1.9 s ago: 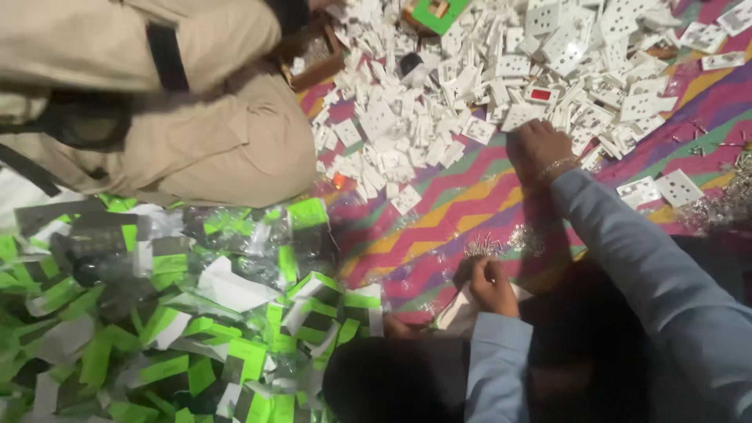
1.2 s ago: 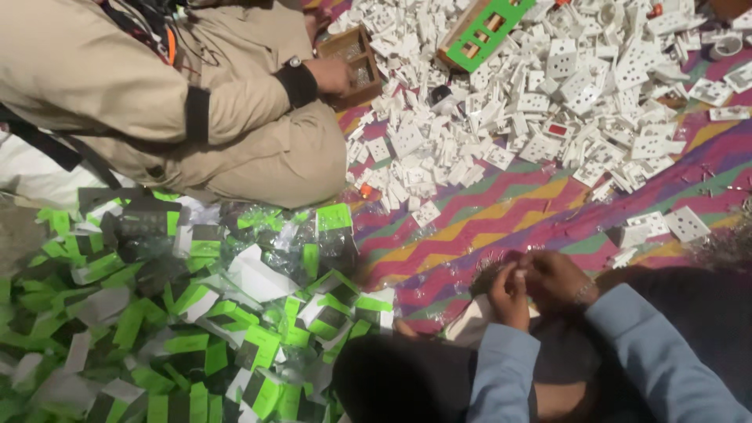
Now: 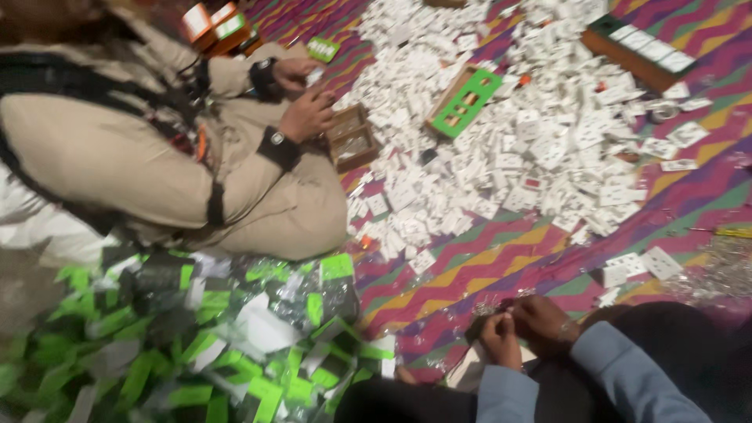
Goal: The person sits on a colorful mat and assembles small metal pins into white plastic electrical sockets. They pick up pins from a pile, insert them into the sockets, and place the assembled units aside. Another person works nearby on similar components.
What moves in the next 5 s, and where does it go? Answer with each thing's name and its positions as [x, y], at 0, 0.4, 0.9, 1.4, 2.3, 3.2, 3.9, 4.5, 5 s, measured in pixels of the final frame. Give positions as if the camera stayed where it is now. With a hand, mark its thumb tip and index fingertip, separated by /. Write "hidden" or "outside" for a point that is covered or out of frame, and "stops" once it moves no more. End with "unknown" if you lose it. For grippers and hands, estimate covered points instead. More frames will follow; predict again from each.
small white plastic switch piece: [580, 235] [580, 235] [580, 235] [580, 235] [580, 235] [580, 235] [580, 235] [576, 239] [566, 243]
left hand: [507, 312]/[506, 313] [503, 311]/[505, 313] [504, 315]/[505, 316] [502, 315]/[503, 316] [504, 316]/[508, 320] [498, 313]/[511, 320] [491, 328]/[489, 328] [490, 333]/[493, 332] [502, 327]/[499, 322]
right hand: [504, 310]/[509, 317] [505, 305]/[508, 311] [502, 308]/[510, 319] [504, 310]/[508, 316] [508, 312]/[507, 316] [511, 322]/[513, 324] [521, 311]/[524, 306] [577, 246]/[583, 243] [546, 284]/[547, 278]

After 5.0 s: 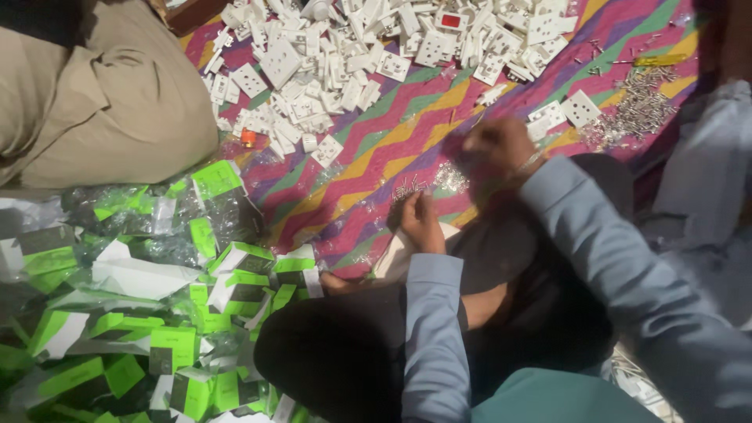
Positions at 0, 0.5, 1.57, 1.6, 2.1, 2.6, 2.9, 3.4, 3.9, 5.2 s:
left hand: [427, 195]/[423, 190] [436, 193]/[435, 188] [408, 201]/[410, 192] [406, 202]/[409, 193] [400, 200]/[407, 200] [419, 200]/[423, 207] [474, 245]/[468, 244] [447, 225]/[442, 216] [429, 215]/[424, 204] [432, 206]/[432, 203]
right hand: [469, 144]/[469, 138] [441, 189]/[440, 186] [409, 201]/[404, 199] [408, 203]/[401, 198] [411, 196]/[407, 198] [422, 187]/[425, 195] [437, 151]/[433, 162] [491, 105]/[477, 115] [437, 196]/[435, 194] [438, 208]/[430, 204]

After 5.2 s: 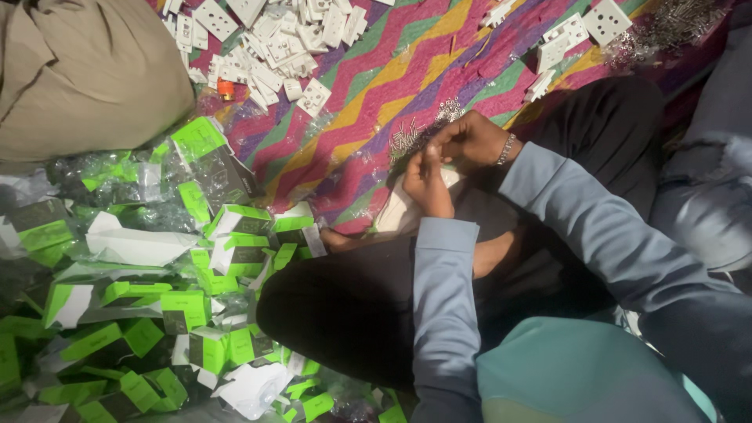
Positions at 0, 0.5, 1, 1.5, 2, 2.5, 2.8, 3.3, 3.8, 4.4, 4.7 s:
left hand: [432, 151]/[432, 148] [429, 152]/[434, 154] [434, 154]/[431, 150] [376, 174]/[368, 168] [439, 147]/[431, 134] [429, 149]/[433, 144] [429, 148]/[429, 142] [437, 150]/[423, 132] [437, 147]/[441, 143] [444, 144]/[442, 144] [448, 144]/[446, 145]
right hand: [437, 153]/[429, 149] [442, 156]/[433, 151] [445, 154]/[438, 148] [444, 146]/[441, 142] [438, 148]/[434, 146] [440, 150]/[437, 144] [454, 117]/[451, 129] [440, 150]/[431, 145] [443, 147]/[441, 145] [445, 127]/[458, 137] [448, 119]/[458, 127]

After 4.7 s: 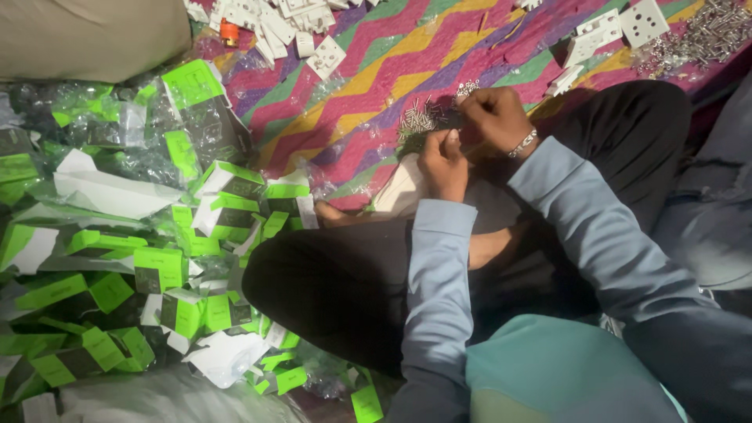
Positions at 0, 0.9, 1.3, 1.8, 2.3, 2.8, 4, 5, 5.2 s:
left hand: [453, 133]/[451, 133] [453, 133]/[452, 134] [434, 130]/[440, 134] [434, 130]/[433, 129] [454, 127]/[452, 117] [451, 131]/[448, 127] [446, 130]/[445, 129] [439, 122]/[443, 122] [438, 118]/[441, 122]
right hand: [458, 106]/[466, 116] [454, 114]/[466, 127] [460, 108]/[471, 105] [481, 100]/[473, 87] [454, 113]/[458, 120] [457, 102]/[471, 119] [450, 123]/[460, 130] [438, 120]/[442, 132] [436, 112]/[438, 121]

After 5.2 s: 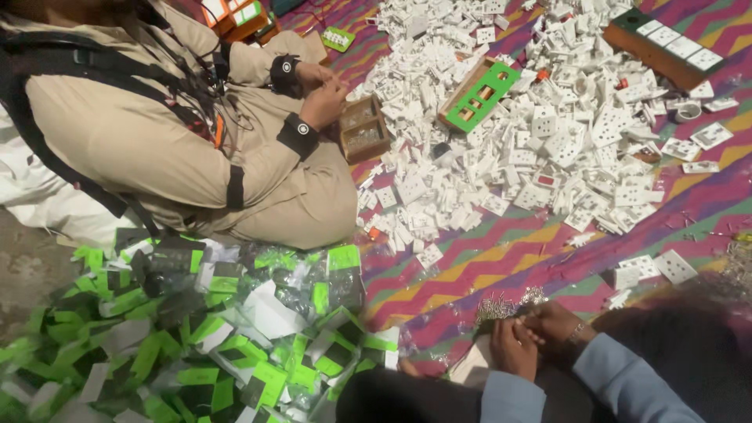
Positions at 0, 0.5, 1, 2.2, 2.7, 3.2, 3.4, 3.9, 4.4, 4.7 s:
left hand: [519, 319]/[522, 323] [512, 317]/[519, 325] [513, 315]/[513, 316] [507, 314]/[514, 319] [504, 318]/[515, 326] [499, 320]/[512, 327] [501, 324]/[503, 320] [510, 322]/[512, 318] [513, 321]/[515, 320] [510, 319]/[519, 325]
right hand: [518, 315]/[519, 323] [518, 325]/[524, 335] [517, 325]/[521, 327] [517, 327]/[521, 328] [515, 329]/[520, 327] [513, 331]/[518, 328] [515, 332]/[519, 329] stops

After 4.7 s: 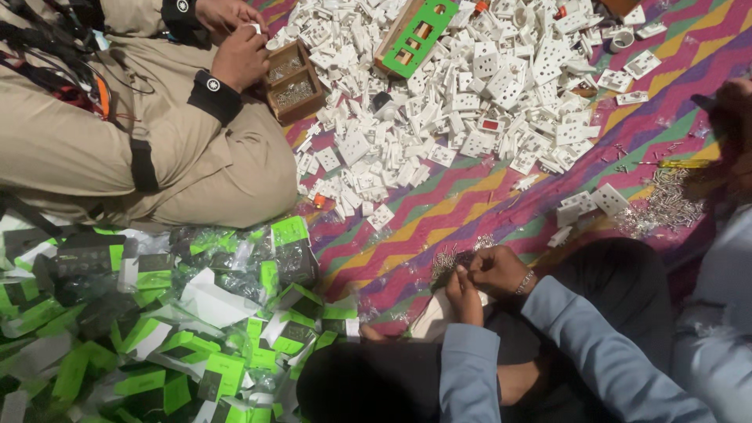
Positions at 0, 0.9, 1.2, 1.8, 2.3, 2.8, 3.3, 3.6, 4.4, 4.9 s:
left hand: [462, 265]/[470, 270] [471, 270]/[470, 270] [468, 272]/[466, 269] [464, 276]/[455, 265] [450, 273]/[447, 267] [441, 283]/[428, 267] [436, 288]/[421, 270] [438, 291]/[424, 273] [447, 303]/[448, 294] [471, 301]/[464, 298]
right hand: [471, 275]/[474, 275] [483, 256]/[486, 247] [478, 250]/[484, 247] [474, 260]/[476, 255] [461, 282]/[458, 271] [448, 284]/[443, 266] [455, 277]/[450, 260] [459, 278]/[450, 263] [459, 278]/[451, 261] [451, 274]/[444, 255]

